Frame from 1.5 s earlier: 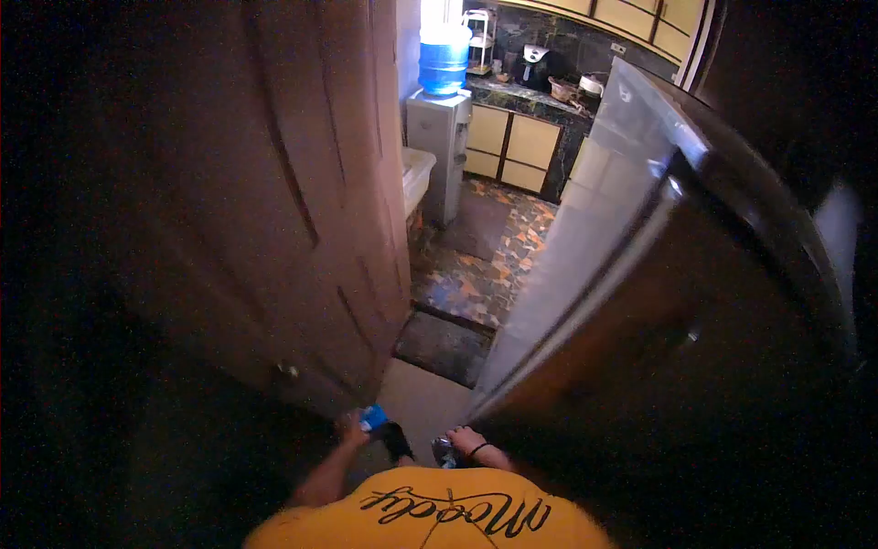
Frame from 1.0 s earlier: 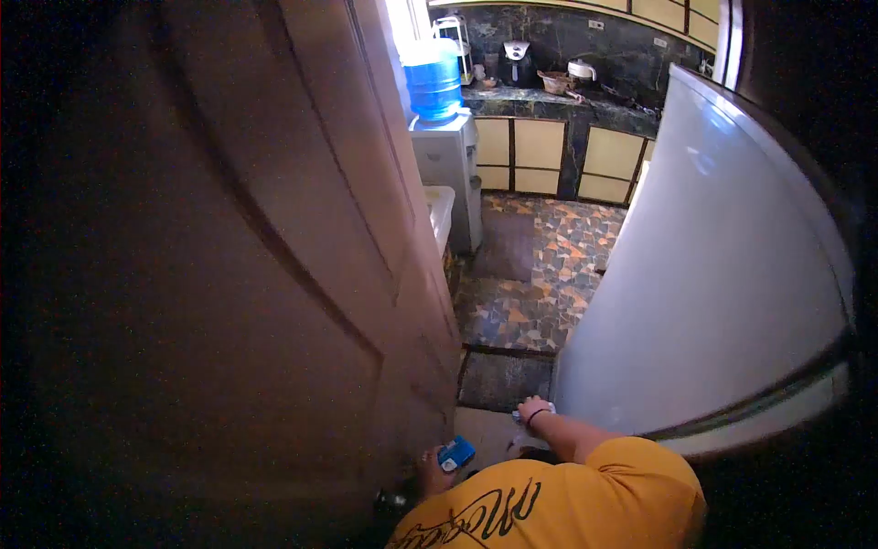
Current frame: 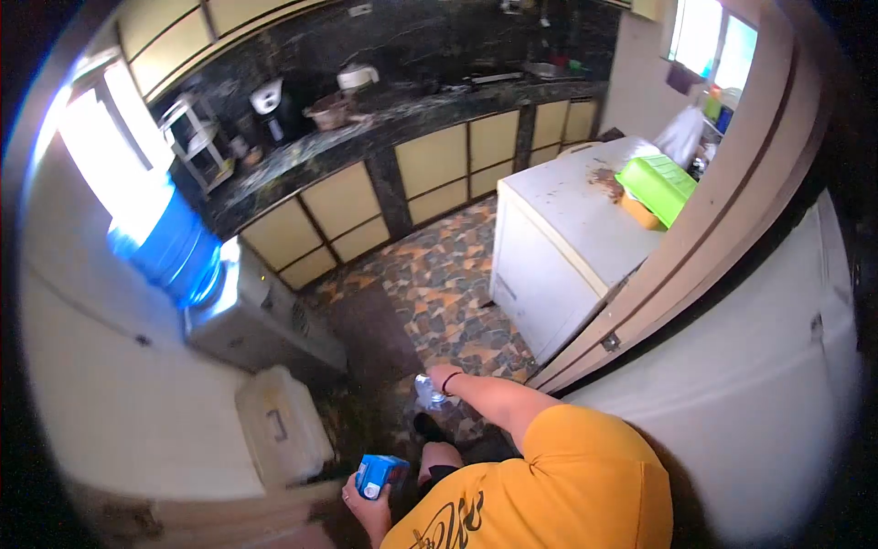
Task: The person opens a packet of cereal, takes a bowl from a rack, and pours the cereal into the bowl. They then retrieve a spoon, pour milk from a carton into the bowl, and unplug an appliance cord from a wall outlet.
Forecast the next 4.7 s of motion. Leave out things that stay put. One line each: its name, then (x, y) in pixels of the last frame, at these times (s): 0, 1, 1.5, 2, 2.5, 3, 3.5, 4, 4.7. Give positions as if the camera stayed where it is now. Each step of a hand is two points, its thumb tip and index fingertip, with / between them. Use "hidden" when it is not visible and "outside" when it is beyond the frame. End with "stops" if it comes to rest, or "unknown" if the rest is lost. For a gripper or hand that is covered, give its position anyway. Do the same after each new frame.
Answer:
blue milk carton: (379, 475) (519, 149) (584, 168) (574, 173) stops
foil cereal packet: (432, 395) (486, 234) (474, 177) (472, 118) (481, 110) (540, 94) (572, 104) (594, 99) (641, 90)
clear plastic bag: (431, 393) (486, 229) (473, 173) (472, 113) (482, 103) (543, 85) (576, 97) (599, 95) (643, 86)
left hand: (389, 488)/(356, 476) (514, 144)/(510, 119) (564, 152)/(574, 135) (461, 119)/(463, 115) (476, 107)/(477, 107) (540, 90)/(538, 93) (577, 99)/(575, 100) (594, 88)/(591, 89) (639, 82)/(639, 84)
right hand: (436, 382)/(434, 378) (495, 231)/(491, 222) (481, 172)/(481, 163) (477, 124)/(482, 125) (490, 105)/(493, 101) (542, 91)/(549, 90) (577, 102)/(582, 101) (613, 108)/(615, 109) (657, 92)/(654, 93)

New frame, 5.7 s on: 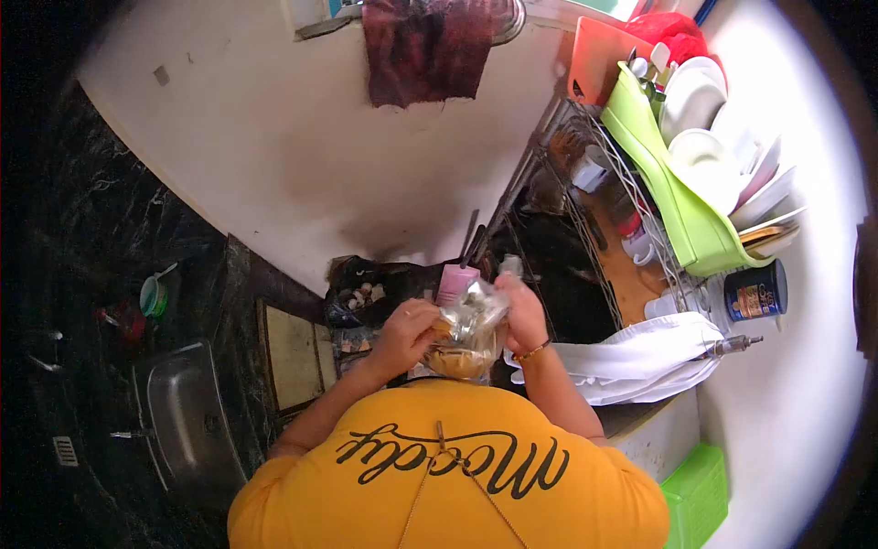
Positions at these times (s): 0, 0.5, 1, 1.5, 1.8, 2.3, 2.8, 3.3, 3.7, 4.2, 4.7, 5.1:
foil cereal packet: (466, 332) (312, 254) (236, 325) (210, 370) (212, 353) (328, 266) (472, 325) (556, 357) (584, 356) (599, 325) (610, 299) (625, 261)
clear plastic bag: (469, 327) (483, 272) (416, 273) (364, 273) (355, 290) (364, 287) (372, 285) (372, 285) (372, 285) hidden hidden hidden
left hand: (441, 334)/(437, 317) (275, 281)/(281, 282) (216, 359)/(221, 356) (202, 396)/(202, 392) (192, 385)/(193, 376) (311, 308)/(312, 293) (470, 323)/(460, 320) (555, 356)/(567, 352) (584, 349)/(592, 346) (598, 314)/(600, 306) (640, 258)/(629, 257) (633, 209)/(629, 215)
right hand: (505, 278)/(499, 286) (524, 287)/(519, 282) (415, 300)/(418, 291) (357, 270)/(361, 265) (344, 256)/(346, 259) (371, 253)/(363, 257) (476, 319)/(481, 316) (571, 350)/(567, 338) (605, 352)/(600, 336) (633, 328)/(627, 307) (589, 356)/(595, 330) (607, 336)/(598, 313)

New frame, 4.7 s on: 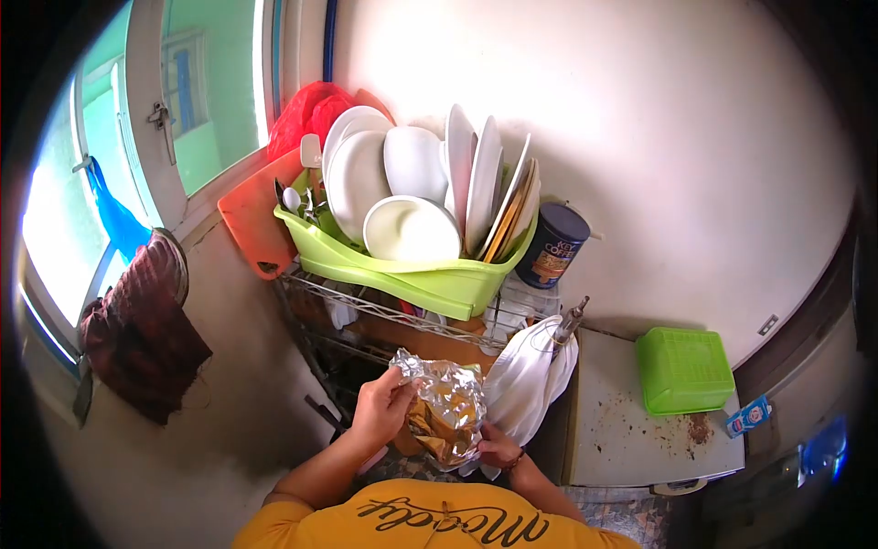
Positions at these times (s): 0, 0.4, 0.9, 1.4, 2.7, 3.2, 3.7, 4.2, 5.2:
foil cereal packet: (439, 409) (417, 379) (408, 360) (502, 357) (708, 452) (696, 457) (683, 438) (686, 440) (676, 421)
white bowl: (412, 232) (412, 232) (412, 232) (412, 232) (593, 428) (628, 430) (645, 432) stops
left hand: (419, 382)/(411, 389) (374, 362)/(376, 369) (354, 331)/(358, 333) (405, 211)/(402, 173) (581, 401)/(575, 399) (617, 423)/(609, 423) (656, 444)/(657, 436) (643, 438)/(645, 438) (640, 413)/(638, 396)
right hand: (474, 446)/(461, 417) (470, 423)/(447, 411) (464, 446)/(449, 400) (510, 442)/(504, 427) (666, 503)/(665, 491) (692, 505)/(690, 498) (687, 483)/(685, 476) (695, 481)/(691, 477) (712, 435)/(711, 440)

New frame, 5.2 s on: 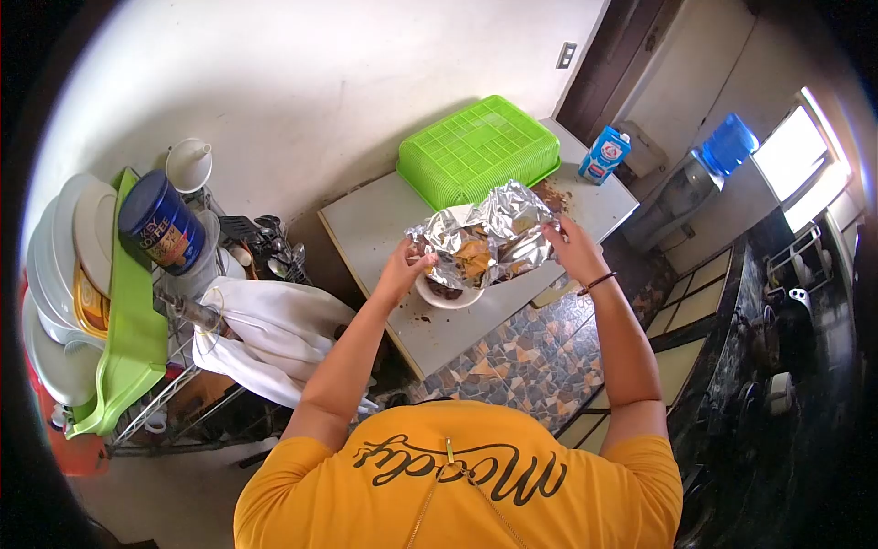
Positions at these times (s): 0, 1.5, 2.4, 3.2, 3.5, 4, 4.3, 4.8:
foil cereal packet: (483, 237) (483, 224) (511, 221) (500, 222) (527, 223) (554, 243) (556, 298) (433, 372)
left hand: (430, 257)/(419, 237) (410, 278)/(414, 245) (427, 288)/(426, 254) (458, 290)/(427, 255) (450, 294)/(418, 258) (477, 308)/(445, 255) (521, 348)/(495, 289) (398, 417)/(395, 399)
right hand: (545, 229)/(553, 232) (546, 199)/(551, 203) (586, 209)/(578, 215) (575, 208)/(574, 215) (601, 225)/(591, 228) (551, 304)/(533, 302) (524, 303)/(495, 291) (486, 354)/(468, 286)

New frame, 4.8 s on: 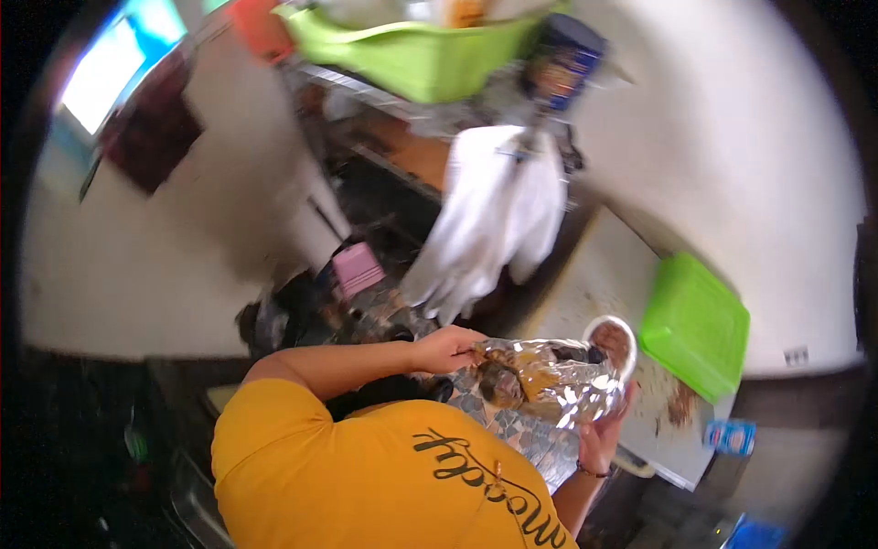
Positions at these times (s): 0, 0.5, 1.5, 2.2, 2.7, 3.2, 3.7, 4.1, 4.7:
foil cereal packet: (546, 382) (313, 311) (269, 335) (266, 323) stops
left hand: (474, 361)/(491, 352) (303, 305)/(322, 303) (297, 320)/(295, 312) (277, 310)/(275, 302) (292, 362)/(293, 356) (397, 375)/(392, 380) (577, 346)/(580, 335) (593, 338)/(593, 325) (591, 346)/(591, 332)
right hand: (578, 422)/(626, 379) (351, 334)/(332, 325) (272, 301)/(267, 299) (321, 328)/(326, 331) (445, 448)/(449, 446) (495, 450)/(494, 446) (603, 360)/(612, 346) (626, 360)/(627, 352) (605, 378)/(617, 362)

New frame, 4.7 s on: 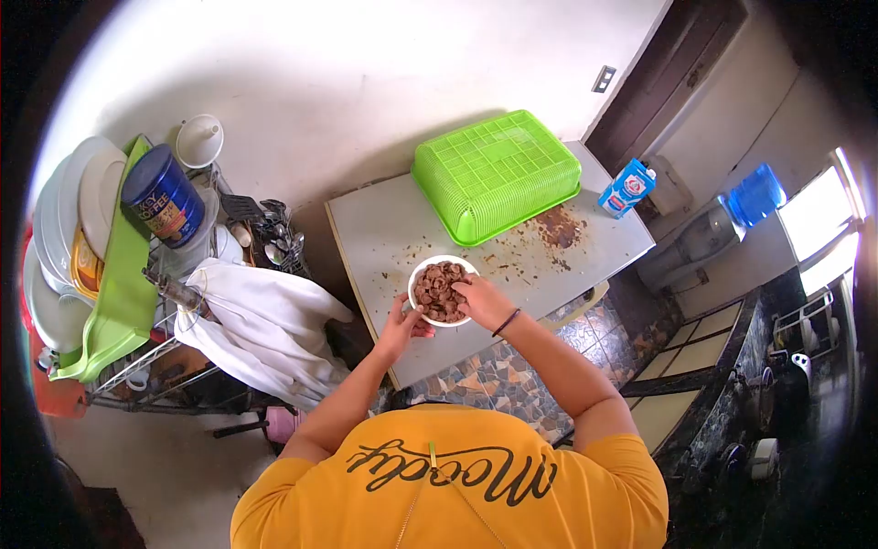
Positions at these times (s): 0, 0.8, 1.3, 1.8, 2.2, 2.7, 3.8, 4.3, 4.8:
left hand: (421, 307)/(414, 295) (412, 306)/(413, 297) (411, 307)/(413, 298) (386, 313)/(400, 316) (332, 361)/(332, 356) outside (310, 546)/(310, 546) outside outside
right hand: (461, 307)/(455, 287) (472, 265)/(458, 262) outside (442, 276)/(433, 264) (418, 294)/(413, 274) (282, 340)/(280, 306) (275, 519)/(279, 513) (260, 501)/(261, 497) (271, 511)/(263, 504)

